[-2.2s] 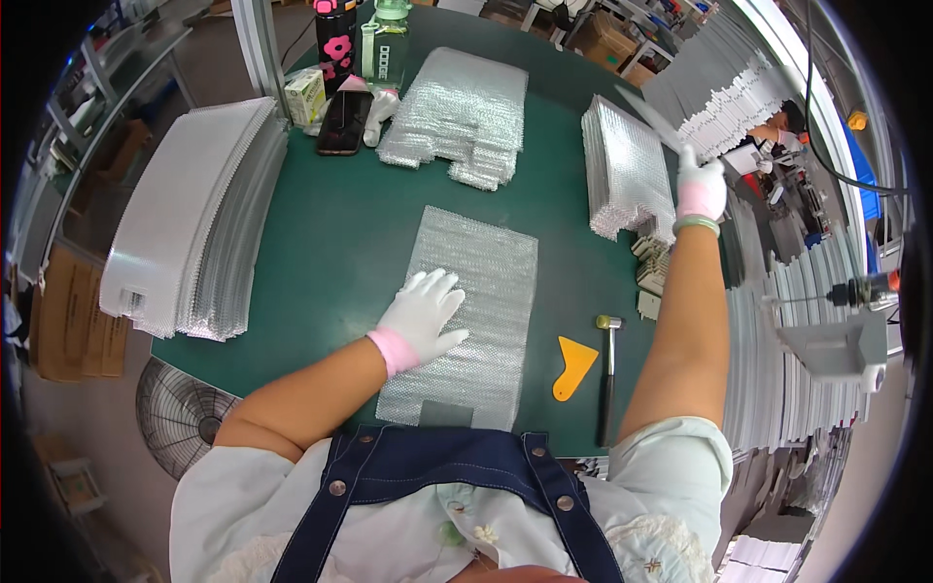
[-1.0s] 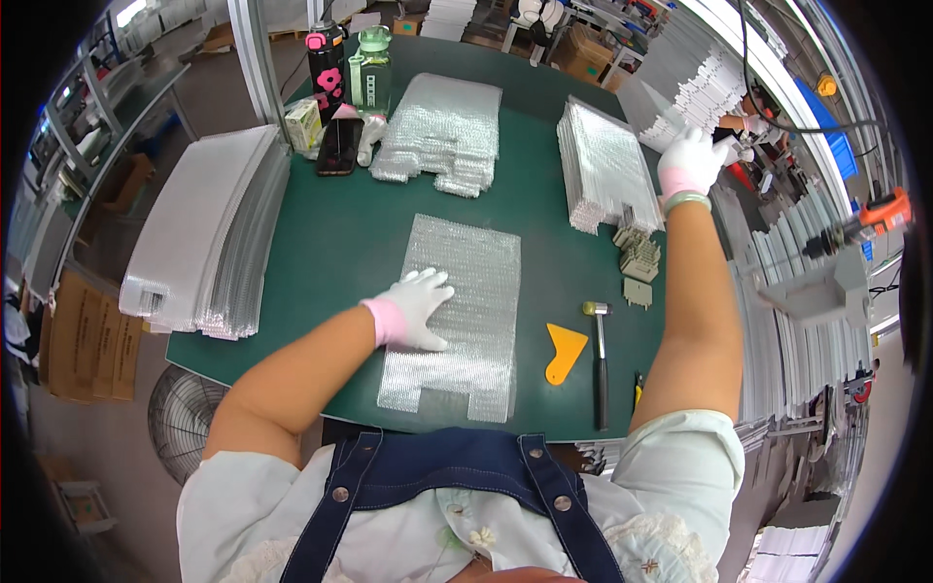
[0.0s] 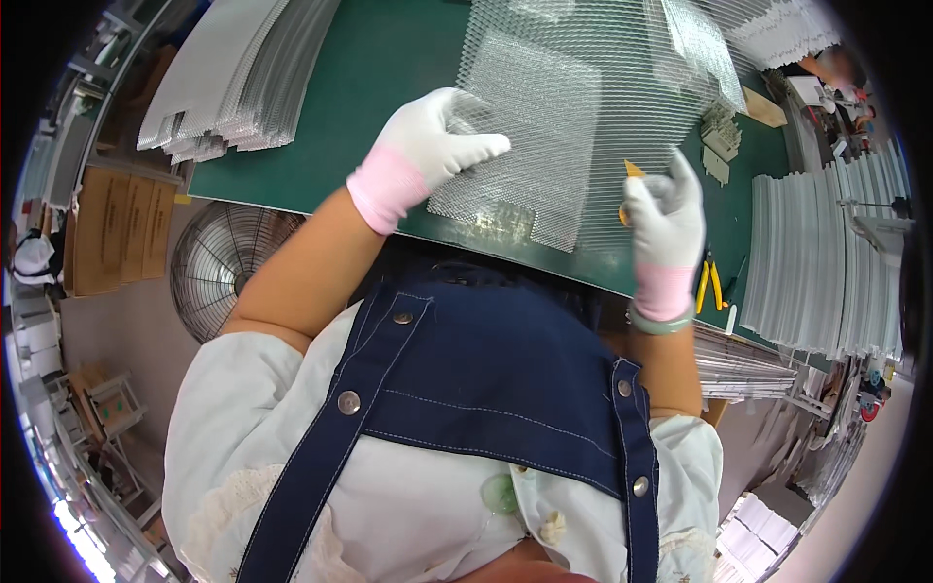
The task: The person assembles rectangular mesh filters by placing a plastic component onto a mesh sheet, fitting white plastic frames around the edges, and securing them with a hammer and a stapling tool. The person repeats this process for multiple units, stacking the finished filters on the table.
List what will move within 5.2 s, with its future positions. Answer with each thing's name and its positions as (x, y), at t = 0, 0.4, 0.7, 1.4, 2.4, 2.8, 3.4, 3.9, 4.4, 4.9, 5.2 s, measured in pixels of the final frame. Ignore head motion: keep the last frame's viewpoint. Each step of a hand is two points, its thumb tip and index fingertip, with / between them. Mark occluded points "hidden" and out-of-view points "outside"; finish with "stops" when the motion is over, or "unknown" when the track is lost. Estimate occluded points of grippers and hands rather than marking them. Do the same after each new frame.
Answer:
notched silver mesh sheet: (525, 140) (525, 140) (525, 140) (528, 138) (522, 133) (521, 153) (513, 162) (515, 164) (516, 163) (513, 164) (522, 162)
thin see-through metal mesh sheet: (576, 117) (525, 140) (525, 138) (528, 139) (522, 133) (520, 153) (514, 160) (516, 163) (517, 162) (514, 164) (522, 162)
grey plastic latch: (716, 166) (716, 166) (716, 166) (716, 166) (708, 168) (727, 172) (492, 282) (493, 279) stops
left hand: (502, 149)/(486, 112) (487, 165)/(446, 120) (483, 159)/(446, 138) (482, 174)/(455, 148) (475, 243)/(468, 214) (465, 249)/(439, 252) (454, 237)/(457, 245) (456, 244)/(460, 246) (451, 242)/(455, 245) (451, 243)/(456, 247) (470, 264)/(477, 273)
right hand: (626, 182)/(658, 156) (557, 191)/(602, 171) (554, 187)/(599, 168) (555, 193)/(577, 185) (694, 166)/(714, 168) (720, 174)/(722, 186) (504, 282)/(495, 278) (505, 282)/(495, 283) (505, 281)/(498, 287) (505, 282)/(499, 288) (501, 273)/(500, 289)

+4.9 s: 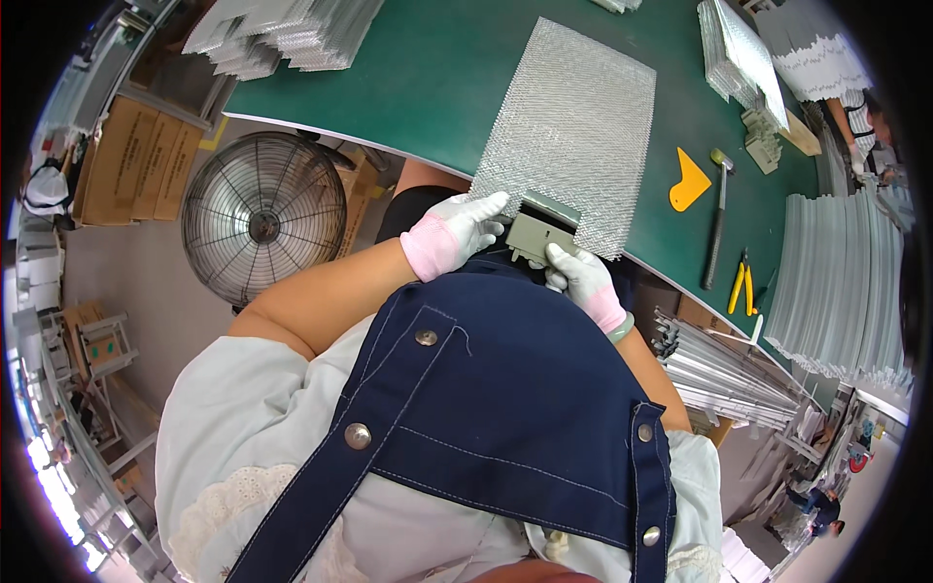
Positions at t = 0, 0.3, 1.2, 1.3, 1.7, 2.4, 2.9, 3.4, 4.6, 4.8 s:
grey plastic latch: (539, 239) (538, 232) (548, 222) (550, 219) (554, 209) (558, 204) (570, 246) (561, 233) stops
white bendable frame strip: hidden hidden hidden hidden hidden hidden hidden hidden (646, 300) (592, 329)
left hand: (502, 194)/(505, 202) (519, 220)/(522, 234) (539, 197)/(518, 194) (576, 168)/(587, 139) (578, 199)/(600, 158) (553, 181)/(589, 152) (571, 210)/(601, 188) (554, 229)/(606, 186) outside/(512, 19) (537, 70)/(536, 77)
right hand: (551, 246)/(543, 252) (549, 236)/(543, 254) (566, 250)/(540, 263) (553, 237)/(526, 251) (557, 213)/(525, 228) (557, 211)/(527, 225) (573, 250)/(550, 252) (589, 270)/(573, 276) (753, 391)/(753, 369) (729, 355)/(764, 341)

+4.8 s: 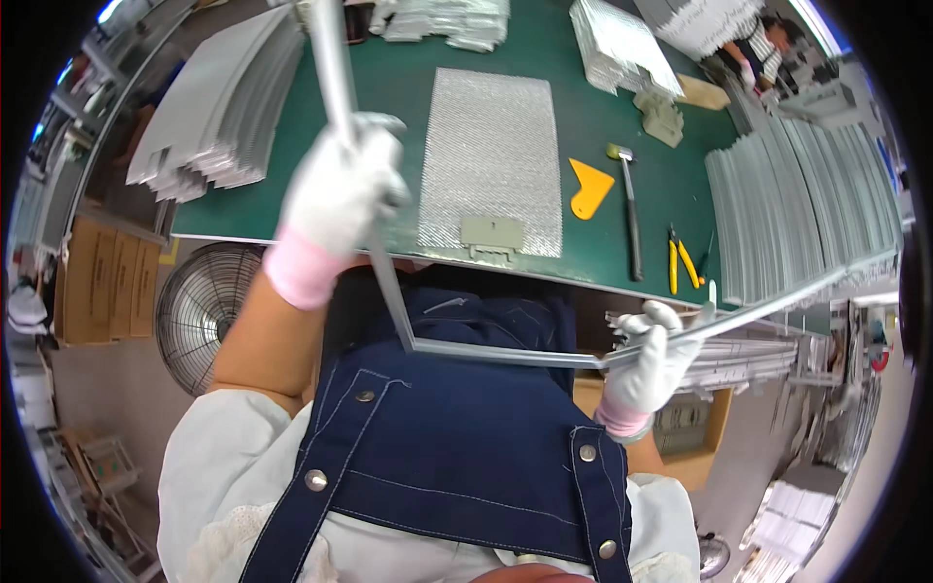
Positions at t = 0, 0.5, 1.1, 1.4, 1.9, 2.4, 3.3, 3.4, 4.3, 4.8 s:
notched silver mesh sheet: (491, 157) (491, 157) (491, 157) (491, 157) (491, 157) (491, 157) (465, 199) (466, 199) (465, 209) (455, 217)
thin see-through metal mesh sheet: (491, 157) (491, 157) (491, 157) (491, 157) (491, 157) (491, 157) (465, 199) (466, 199) (465, 209) (455, 217)
grey plastic latch: (491, 233) (491, 233) (491, 233) (491, 233) (491, 233) (491, 233) (471, 271) (470, 270) (465, 286) (460, 285)
white bendable frame strip: (503, 354) (488, 283) (461, 337) (466, 332) (464, 332) (461, 335) (463, 316) stops
left hand: (384, 151)/(394, 153) (425, 217)/(418, 206) (401, 284)/(382, 293) (404, 270)/(405, 279) (394, 270)/(393, 282) (393, 292)/(398, 295) (405, 272)/(415, 263) (405, 271)/(415, 262) (413, 263)/(419, 257) (404, 271)/(409, 261)
right hand: (665, 332)/(704, 303) (561, 243)/(573, 217) (533, 285)/(555, 264) (537, 288)/(553, 271) (537, 291)/(545, 281) (529, 303)/(528, 313) (543, 281)/(534, 290) (544, 279)/(533, 288) (533, 275)/(523, 264) (542, 285)/(531, 290)

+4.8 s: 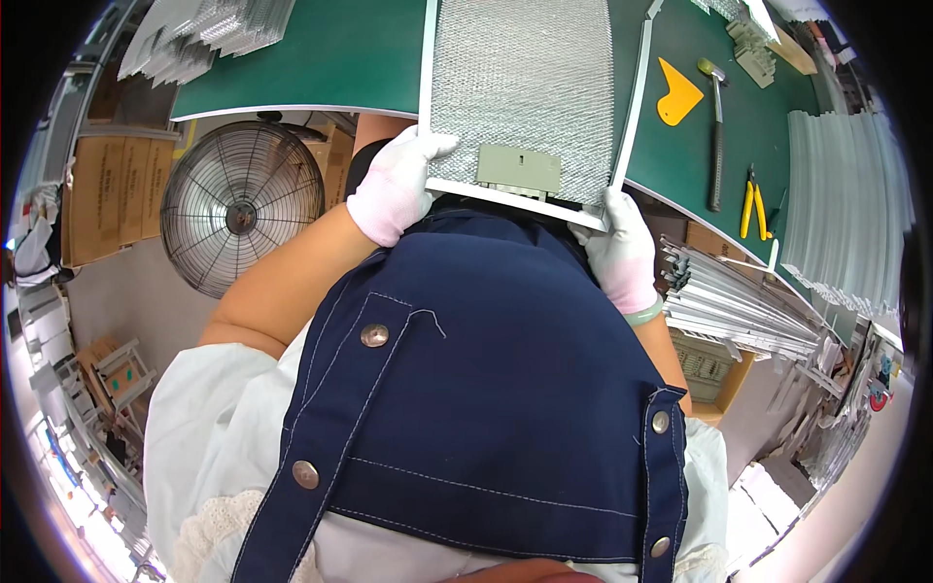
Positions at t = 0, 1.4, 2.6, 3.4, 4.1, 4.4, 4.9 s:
grey plastic latch: (519, 168) (517, 179) (516, 181) (510, 184) (510, 183) (515, 184) (519, 188)
white bendable frame strip: (516, 203) (512, 211) (509, 212) (510, 213) (515, 206) (511, 211) (516, 223)
left hand: (449, 144)/(456, 133) (468, 138)/(483, 134) (455, 184)/(473, 152) (475, 166)/(489, 159) (476, 161)/(488, 163) (465, 164)/(482, 167) (467, 167)/(482, 157)
right hand: (613, 187)/(598, 190) (586, 182)/(575, 164) (584, 188)/(568, 174) (575, 197)/(558, 193) (585, 178)/(568, 175) (611, 171)/(593, 171) (610, 181)/(597, 194)

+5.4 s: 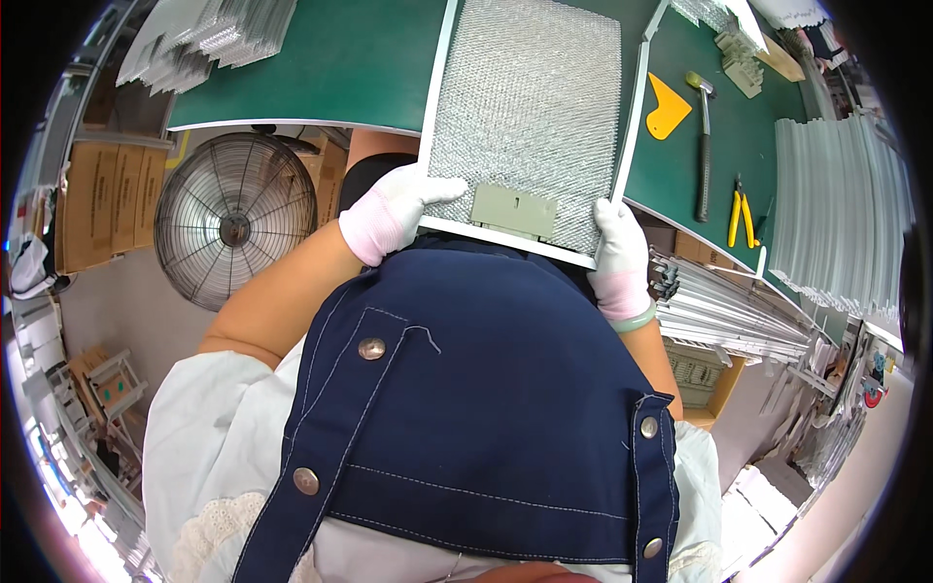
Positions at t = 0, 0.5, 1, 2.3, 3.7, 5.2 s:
notched silver mesh sheet: (529, 117) (527, 115) (529, 119) (525, 116) (538, 34) (626, 66)
thin see-through metal mesh sheet: (529, 117) (527, 115) (529, 119) (525, 116) (538, 34) (626, 66)
grey plastic latch: (513, 211) (509, 207) (508, 203) (510, 201) (480, 221) (666, 299)
white bendable frame strip: (507, 240) (503, 237) (500, 232) (501, 226) (458, 242) (681, 321)
left hand: (462, 184)/(477, 176) (460, 181)/(474, 172) (453, 155)/(468, 150) (450, 182)/(469, 165) outside outside
right hand: (600, 200)/(588, 209) (595, 198)/(582, 201) (590, 196)/(582, 183) (597, 181)/(583, 180) (582, 211)/(583, 174) (759, 253)/(737, 205)

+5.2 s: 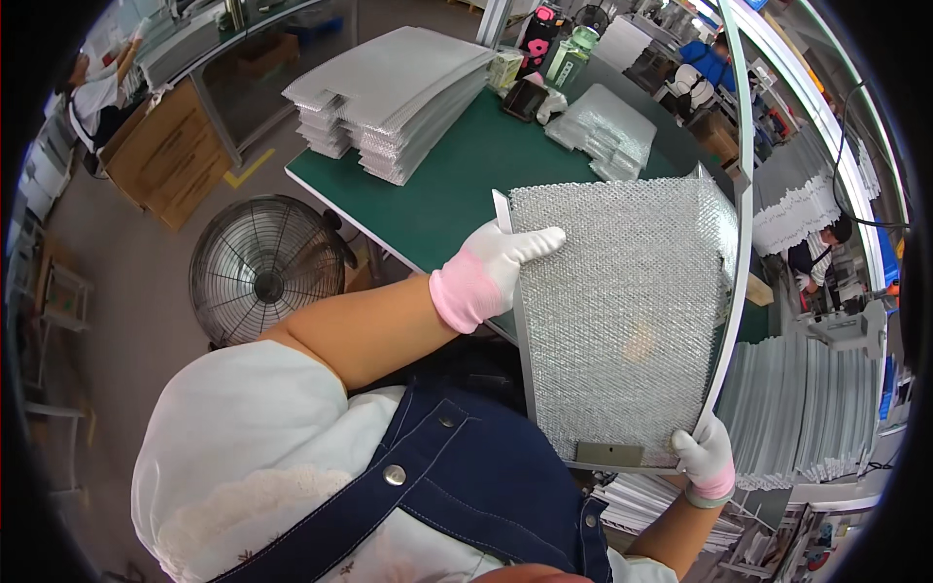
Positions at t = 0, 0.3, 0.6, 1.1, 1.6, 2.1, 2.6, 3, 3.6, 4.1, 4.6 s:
notched silver mesh sheet: (622, 316) (590, 351) (564, 375) (564, 388) (567, 386) (566, 384) (555, 380) (556, 378) (556, 375) (544, 373) (553, 378)
thin see-through metal mesh sheet: (622, 316) (590, 351) (564, 375) (564, 388) (567, 386) (566, 384) (555, 380) (556, 378) (556, 375) (544, 373) (553, 378)
grey plastic latch: (608, 455) (630, 476) (620, 474) (632, 477) (634, 473) (634, 478) (634, 467) (633, 463) (632, 467) (622, 466) (633, 468)
white bendable frame strip: (615, 469) (639, 490) (635, 483) (641, 490) (647, 482) (646, 489) (635, 484) (634, 480) (631, 484) (620, 484) (629, 488)
left hand: (559, 232)/(575, 224) (515, 318)/(529, 318) (502, 382)/(505, 369) (639, 399)/(638, 373) (634, 397)/(630, 371) (629, 402)/(628, 378) (618, 389)/(617, 357) (623, 378)/(616, 344) (611, 355)/(601, 333) (591, 345)/(581, 324) (608, 344)/(596, 308)
right hand: (678, 436)/(670, 408) (680, 442)/(668, 421) (657, 425)/(648, 413) (657, 415)/(660, 412) (658, 409)/(661, 416) (653, 405)/(654, 401) (648, 393)/(667, 397) (650, 389)/(664, 395) (645, 378)/(656, 384) (614, 360)/(628, 372) (631, 360)/(646, 376)

